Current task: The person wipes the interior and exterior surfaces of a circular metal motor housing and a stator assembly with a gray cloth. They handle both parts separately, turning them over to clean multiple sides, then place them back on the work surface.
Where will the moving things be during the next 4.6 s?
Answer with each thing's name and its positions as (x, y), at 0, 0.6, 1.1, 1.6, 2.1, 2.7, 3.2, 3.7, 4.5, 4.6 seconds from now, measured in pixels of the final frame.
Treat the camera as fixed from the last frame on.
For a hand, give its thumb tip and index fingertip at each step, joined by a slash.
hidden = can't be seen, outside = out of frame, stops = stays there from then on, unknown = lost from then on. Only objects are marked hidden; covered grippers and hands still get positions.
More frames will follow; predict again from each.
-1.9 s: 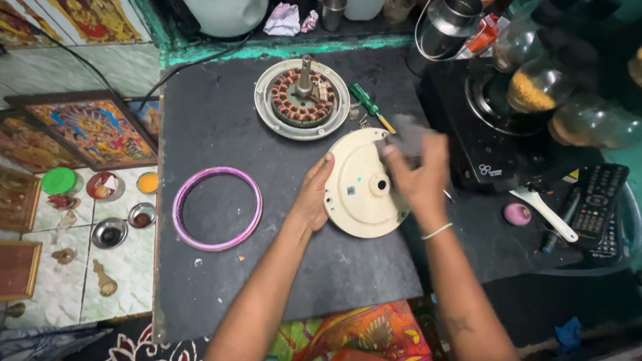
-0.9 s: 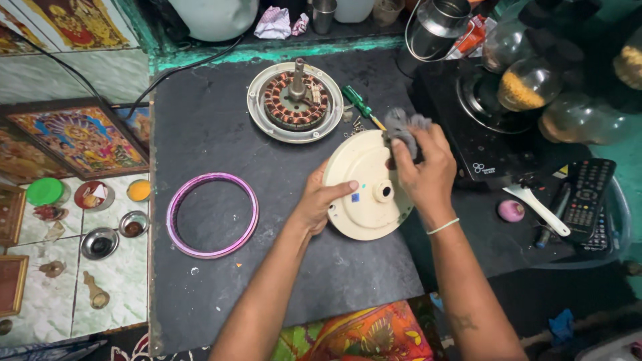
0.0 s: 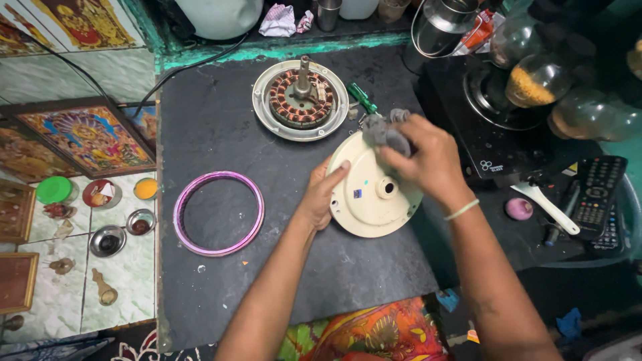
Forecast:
gray cloth: (387, 132) (371, 148) (369, 148) (371, 149) (371, 149) (378, 147) (412, 207) (372, 149) (416, 182) (403, 195)
left hand: (350, 164)/(360, 150) (341, 159)/(357, 152) (339, 159)/(355, 151) (339, 159)/(355, 152) (338, 158)/(354, 151) (335, 155)/(353, 150) (327, 156)/(343, 149) stops
right hand: (377, 153)/(387, 130) (369, 185)/(372, 148) (369, 179)/(370, 148) (368, 186)/(371, 148) (365, 177)/(368, 147) (381, 161)/(377, 145) (429, 213)/(413, 197) (370, 183)/(365, 154) (417, 199)/(417, 174) (403, 215)/(403, 196)

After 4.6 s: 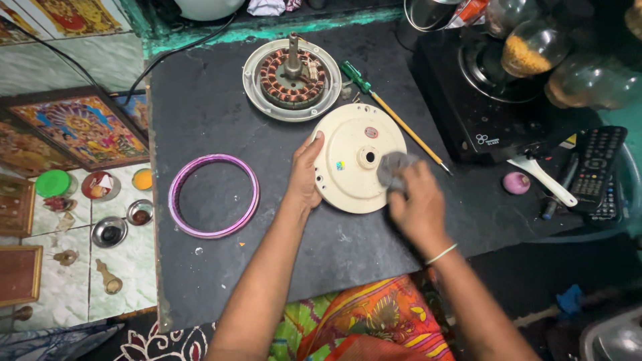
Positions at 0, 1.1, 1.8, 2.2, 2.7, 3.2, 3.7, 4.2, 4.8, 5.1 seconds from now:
cream circular metal motor housing cover: (360, 158) (360, 155) (358, 156) (360, 156) (363, 153) (372, 153) (374, 158) (378, 155) (385, 168) (414, 174)
gray cloth: (395, 170) (429, 130) (343, 236) (398, 134) (413, 131) (346, 142) (420, 121) (368, 149) (396, 153) (410, 154)
left hand: (320, 135)/(335, 126) (318, 133)/(333, 123) (315, 135)/(332, 124) (326, 139)/(336, 124) (348, 160)/(345, 125) (343, 167)/(346, 144) (367, 178)/(367, 132) (352, 170)/(357, 147) (387, 189)/(386, 139) (415, 202)/(422, 181)
right hand: (395, 191)/(395, 171) (434, 154)/(441, 116) (370, 253)/(351, 226) (404, 169)/(400, 135) (417, 152)/(422, 129) (322, 170)/(322, 158) (421, 121)/(421, 121) (321, 179)/(345, 182) (395, 130)/(390, 109) (427, 142)/(415, 141)

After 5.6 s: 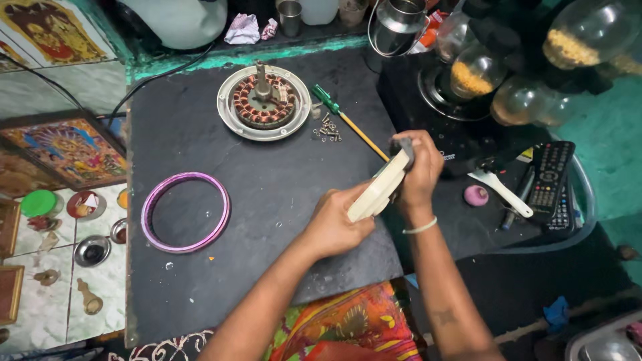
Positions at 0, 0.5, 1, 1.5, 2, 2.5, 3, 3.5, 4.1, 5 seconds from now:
cream circular metal motor housing cover: (381, 186) (381, 193) (349, 188) (347, 195) (349, 189) (341, 185) (329, 196) (300, 187) (316, 180) (299, 186)
gray cloth: (403, 151) (405, 153) (357, 165) (385, 152) (307, 211) (376, 145) (322, 176) (366, 155) (332, 194) (289, 205)
left hand: (368, 216)/(382, 181) (373, 226)/(381, 193) (347, 224)/(350, 196) (341, 231)/(349, 208) (336, 224)/(342, 204) (339, 224)/(343, 205) (333, 225)/(339, 203) (269, 178)/(280, 174) (287, 157)/(305, 167) (251, 164)/(273, 156)
right hand: (417, 141)/(394, 142) (419, 138)/(396, 145) (306, 203)/(311, 196) (397, 145)/(383, 143) (314, 193)/(318, 188) (383, 129)/(371, 136) (336, 160)/(336, 161) (382, 123)/(375, 138) (301, 227)/(300, 213) (290, 216)/(282, 203)

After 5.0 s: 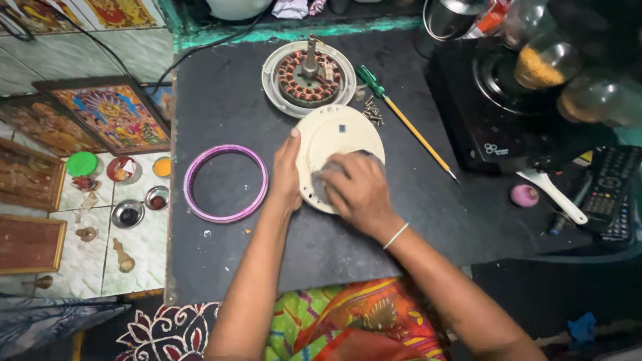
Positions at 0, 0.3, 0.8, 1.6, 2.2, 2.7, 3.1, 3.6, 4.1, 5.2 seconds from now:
cream circular metal motor housing cover: (339, 159) (351, 182) (355, 186) stops
gray cloth: (331, 176) (384, 145) (382, 167) (366, 166) (350, 160) (344, 161) (347, 158) (345, 157) (352, 186) (388, 165)
left hand: (294, 133)/(315, 127) (322, 148)/(334, 145) (325, 149)/(330, 141) (327, 149)/(330, 142) (327, 149)/(330, 142) (327, 149)/(330, 143) (327, 150)/(330, 143) (325, 149)/(330, 142) stops
right hand: (331, 187)/(325, 174) (383, 122)/(395, 110) (328, 180)/(326, 169) (336, 184)/(333, 171) (336, 168)/(339, 157) (335, 169)/(341, 154) (337, 166)/(343, 152) (344, 169)/(344, 141) (340, 227)/(324, 219) (378, 177)/(387, 150)

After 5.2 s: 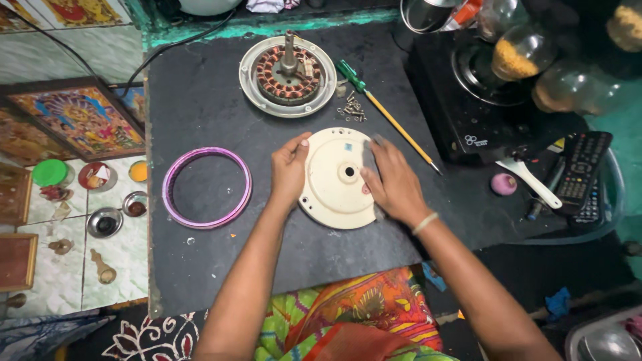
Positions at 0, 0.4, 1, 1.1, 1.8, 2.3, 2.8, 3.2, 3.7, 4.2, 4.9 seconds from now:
gray cloth: (373, 158) (366, 221) (357, 144) (357, 143) (357, 146) (359, 144) (357, 146) (357, 140) (354, 125) (328, 138) (341, 195)
right hand: (364, 171)/(372, 144) (363, 217)/(364, 203) (351, 159)/(356, 137) (350, 160)/(357, 137) (349, 160)/(356, 139) (349, 160)/(355, 138) (349, 161)/(356, 137) (348, 156)/(354, 133) (352, 136)/(354, 119) (331, 156)/(320, 140) (351, 214)/(343, 196)

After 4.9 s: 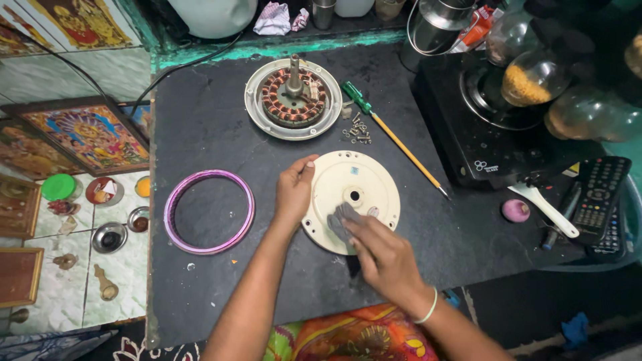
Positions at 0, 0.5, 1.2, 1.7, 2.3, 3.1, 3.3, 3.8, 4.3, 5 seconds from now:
cream circular metal motor housing cover: (349, 203) (351, 203) (350, 201) (353, 200) (352, 195) (369, 194) (369, 172) (347, 177) (351, 190) (354, 186)
gray cloth: (345, 222) (327, 186) (331, 153) (385, 208) (319, 166) (405, 254) (381, 246) (370, 178) (339, 227) (361, 200)
left hand: (312, 164)/(318, 158) (289, 158)/(316, 161) (311, 158)/(318, 163) (308, 158)/(317, 158) (292, 153)/(318, 157) (312, 158)/(320, 151) (310, 163)/(318, 144) (296, 177)/(327, 166) (297, 173)/(330, 167) (306, 172)/(336, 165)
right hand: (356, 242)/(348, 223) (305, 226)/(304, 201) (330, 170)/(325, 149) (375, 230)/(380, 204) (318, 197)/(315, 170) (407, 208)/(403, 186) (371, 211)/(384, 182) (357, 177)/(369, 163) (362, 237)/(346, 225) (384, 217)/(362, 203)

